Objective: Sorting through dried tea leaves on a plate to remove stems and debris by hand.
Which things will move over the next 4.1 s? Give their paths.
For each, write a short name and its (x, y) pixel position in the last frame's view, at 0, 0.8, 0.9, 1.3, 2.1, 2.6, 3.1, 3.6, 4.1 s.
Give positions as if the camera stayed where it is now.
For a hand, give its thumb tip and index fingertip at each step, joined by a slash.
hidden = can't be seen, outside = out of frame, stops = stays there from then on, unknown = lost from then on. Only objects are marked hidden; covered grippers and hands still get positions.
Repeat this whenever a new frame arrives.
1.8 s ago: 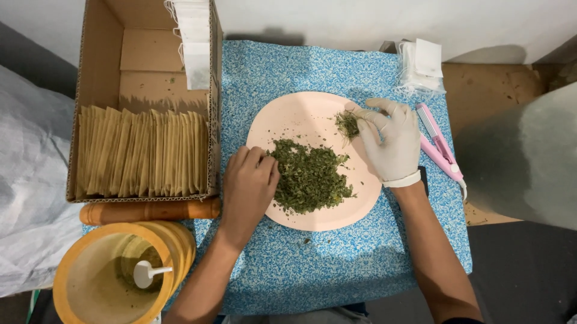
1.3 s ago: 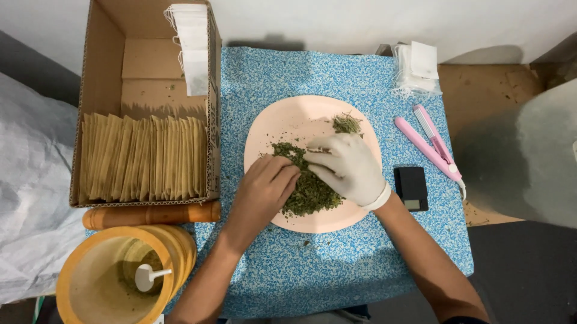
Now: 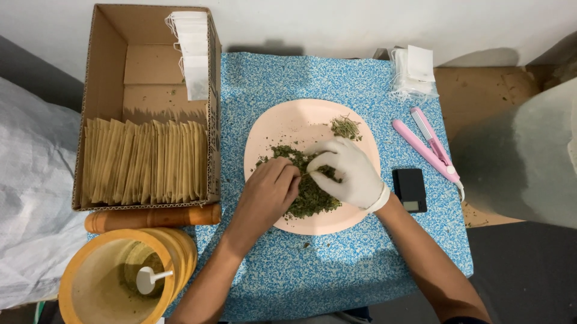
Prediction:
small dried tea stem: (307, 166) (351, 124) (352, 123) hidden hidden hidden hidden hidden hidden
small dried tea stem: hidden hidden hidden hidden hidden hidden (301, 178) (306, 172) (350, 124)
left hand: (300, 179)/(298, 180) (289, 174)/(286, 175) (287, 172)/(285, 173) (282, 170)/(278, 172) (299, 188)/(300, 185) (299, 189)/(299, 192) (299, 181)/(297, 184) (297, 181)/(294, 183) (297, 180)/(298, 181)
right hand: (308, 171)/(309, 169) (357, 127)/(357, 125) (358, 126)/(358, 122) (326, 152)/(324, 152) (308, 170)/(305, 168) (310, 170)/(306, 167) (302, 178)/(302, 177) (308, 173)/(309, 173) (356, 124)/(354, 124)

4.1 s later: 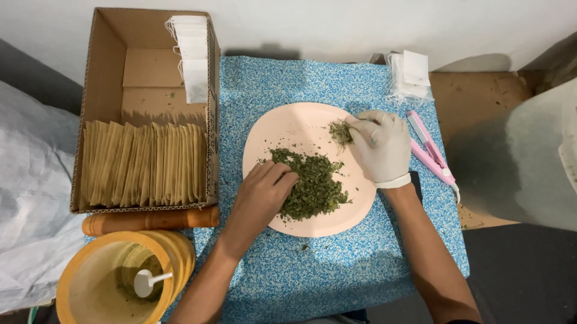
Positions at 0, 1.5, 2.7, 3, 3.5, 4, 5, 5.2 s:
small dried tea stem: hidden (299, 176) (348, 127) (349, 126) hidden hidden hidden hidden
left hand: (296, 183)/(297, 183) (297, 179)/(299, 177) (291, 177)/(291, 172) (283, 173)/(283, 168) (283, 177)/(287, 172) (277, 176)/(286, 169) (297, 184)/(297, 178) (294, 182)/(297, 180)
right hand: (353, 127)/(352, 127) (300, 171)/(301, 175) (354, 126)/(354, 127) (354, 127)/(353, 126) (317, 158)/(313, 159) (300, 179)/(291, 177) (303, 178)/(302, 176) (303, 179)/(303, 176)

